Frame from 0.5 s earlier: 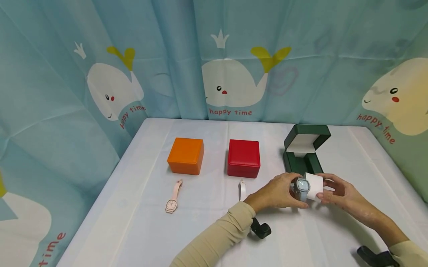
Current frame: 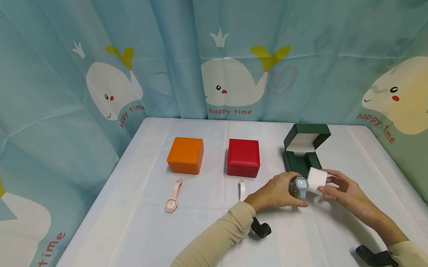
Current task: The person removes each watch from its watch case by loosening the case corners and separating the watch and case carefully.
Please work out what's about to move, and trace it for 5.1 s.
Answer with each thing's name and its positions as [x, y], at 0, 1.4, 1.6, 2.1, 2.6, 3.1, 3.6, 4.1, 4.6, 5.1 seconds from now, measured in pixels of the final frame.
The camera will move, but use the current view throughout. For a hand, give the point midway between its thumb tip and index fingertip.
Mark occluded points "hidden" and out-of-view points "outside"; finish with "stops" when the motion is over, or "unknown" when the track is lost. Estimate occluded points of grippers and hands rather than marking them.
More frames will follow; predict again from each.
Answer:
blue-gray wristwatch: [301, 185] [309, 196] [309, 196] [297, 199] [301, 194] [309, 198] [311, 206] [316, 208] [320, 211] [320, 212]
white watch cushion: [317, 181] [326, 168] [325, 168] [324, 169] [325, 168] [326, 168] [324, 167] [321, 163] [319, 156] [310, 161]
left hand: [305, 191] [308, 196] [308, 196] [296, 200] [302, 195] [311, 200] [314, 210] [318, 213] [322, 217] [324, 216]
right hand: [321, 179] [331, 168] [330, 169] [329, 169] [330, 168] [331, 168] [329, 166] [326, 162] [323, 155] [315, 160]

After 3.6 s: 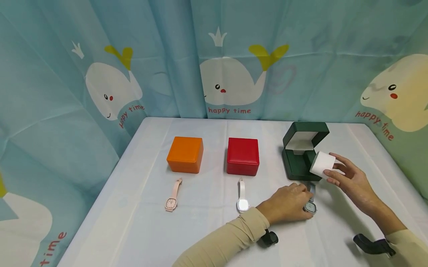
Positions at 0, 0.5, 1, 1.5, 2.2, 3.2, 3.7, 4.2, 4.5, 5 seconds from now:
blue-gray wristwatch: [310, 204] [315, 206] [319, 209] stops
white watch cushion: [322, 165] [319, 161] [318, 154] [309, 159] [307, 163] [305, 162] stops
left hand: [313, 208] [317, 211] [321, 215] [323, 214] [308, 181] [304, 183] stops
right hand: [327, 164] [325, 160] [322, 153] [313, 159] [311, 161] [306, 156] [305, 154] stops

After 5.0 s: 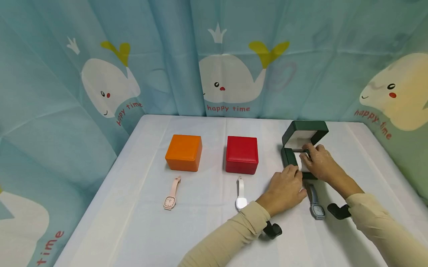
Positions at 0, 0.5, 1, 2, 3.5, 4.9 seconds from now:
right hand: [302, 152] [307, 123] [306, 123] [307, 130] [303, 139] [299, 151]

